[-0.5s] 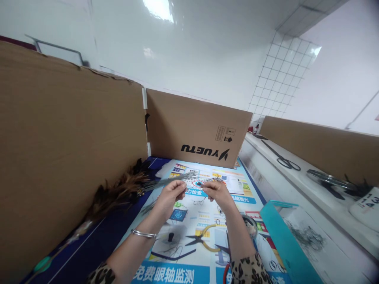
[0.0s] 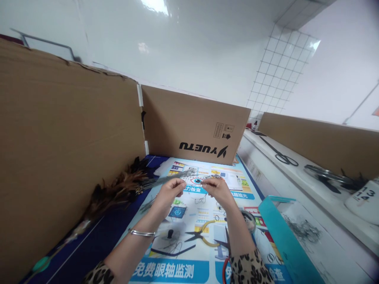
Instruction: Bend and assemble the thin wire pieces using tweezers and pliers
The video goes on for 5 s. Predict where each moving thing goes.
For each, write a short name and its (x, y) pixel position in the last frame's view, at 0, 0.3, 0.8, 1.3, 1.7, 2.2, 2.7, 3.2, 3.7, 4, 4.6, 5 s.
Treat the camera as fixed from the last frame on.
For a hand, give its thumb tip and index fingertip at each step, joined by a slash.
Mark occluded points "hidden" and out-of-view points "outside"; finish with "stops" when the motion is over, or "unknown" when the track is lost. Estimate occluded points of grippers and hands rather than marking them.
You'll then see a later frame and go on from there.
tangle of thin wire pieces: (197, 193) (198, 191) (200, 190) (199, 184) (198, 190) (197, 210) (196, 214) (195, 212) (197, 212) (196, 215) (197, 215) (201, 214)
left hand: (186, 184)/(185, 187) (186, 183)/(186, 182) (192, 189)/(188, 177) (195, 193)/(189, 177) (191, 195)/(190, 186) (190, 212)/(191, 205) (189, 213)/(189, 209) (188, 211)/(188, 208) (191, 213)/(190, 209) (189, 218)/(189, 208) (188, 221)/(192, 209) (191, 218)/(193, 210)
right hand: (204, 185)/(202, 184) (205, 184)/(203, 183) (206, 182)/(204, 181) (206, 181)/(205, 181) (204, 186)/(203, 183) (205, 210)/(206, 203) (208, 215)/(207, 209) (205, 217)/(204, 211) (205, 216)/(205, 212) (204, 218)/(205, 210) (206, 218)/(206, 210) (212, 214)/(212, 208)

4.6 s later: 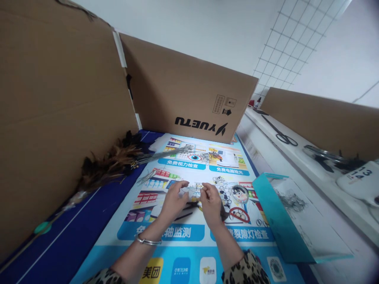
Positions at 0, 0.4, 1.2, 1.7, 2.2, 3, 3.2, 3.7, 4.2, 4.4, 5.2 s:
left hand: (186, 193)/(189, 183) (188, 191)/(191, 184) (190, 194)/(192, 189) (189, 191)/(191, 189) (188, 191)/(192, 189) (188, 192)/(192, 189) (187, 191)/(190, 188) (187, 190)/(190, 187) (192, 192)/(190, 188) (192, 192)/(190, 189) (195, 196)/(193, 193)
right hand: (204, 191)/(203, 184) (209, 188)/(209, 183) (207, 188)/(207, 185) (206, 189)/(205, 186) (207, 189)/(206, 186) (207, 188)/(206, 185) (203, 190)/(205, 183) (198, 196)/(203, 181) (197, 196)/(202, 182) (199, 195)/(203, 182) (204, 190)/(207, 182)

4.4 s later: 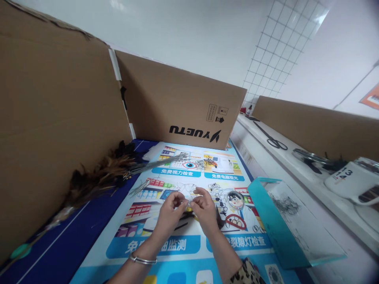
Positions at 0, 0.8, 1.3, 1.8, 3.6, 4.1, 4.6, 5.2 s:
tangle of thin wire pieces: (188, 193) (192, 196) (193, 197) (193, 197) (195, 198) (202, 188) (195, 185) (192, 184)
single thin wire piece: hidden hidden hidden hidden hidden (173, 191) (159, 189) (164, 191)
left hand: (186, 201)/(185, 198) (189, 205)/(187, 202) (189, 206)/(189, 203) (189, 207)/(189, 204) (190, 207)/(190, 203) (171, 194)/(173, 188) (156, 190)/(157, 191) (164, 193)/(162, 195)

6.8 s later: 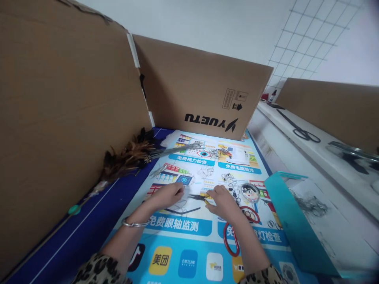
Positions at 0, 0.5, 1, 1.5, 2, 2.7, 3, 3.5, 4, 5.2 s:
yellow-handled pliers: (204, 197) (203, 197) (204, 197) (203, 192) (208, 189) (208, 192) (206, 194) (207, 193) (210, 189) (203, 195)
single thin wire piece: (185, 191) (187, 190) (188, 187) (189, 181) (195, 185) (200, 192) (200, 193) (200, 193) (195, 182) (188, 190)
left hand: (182, 193)/(181, 196) (184, 199)/(183, 199) (185, 187)/(186, 187) (187, 182)/(190, 183) (192, 185)/(194, 185) (199, 192)/(198, 195) (199, 193)/(199, 194) (200, 190)/(198, 194) (192, 184)/(193, 187) (189, 183)/(189, 186)
right hand: (209, 205)/(207, 192) (208, 202)/(207, 192) (208, 200)/(208, 194) (202, 194)/(203, 191) (205, 192)/(205, 188) (203, 194)/(203, 195) (202, 196)/(202, 198) (202, 195)/(203, 197) (208, 192)/(207, 185) (205, 197)/(202, 189)

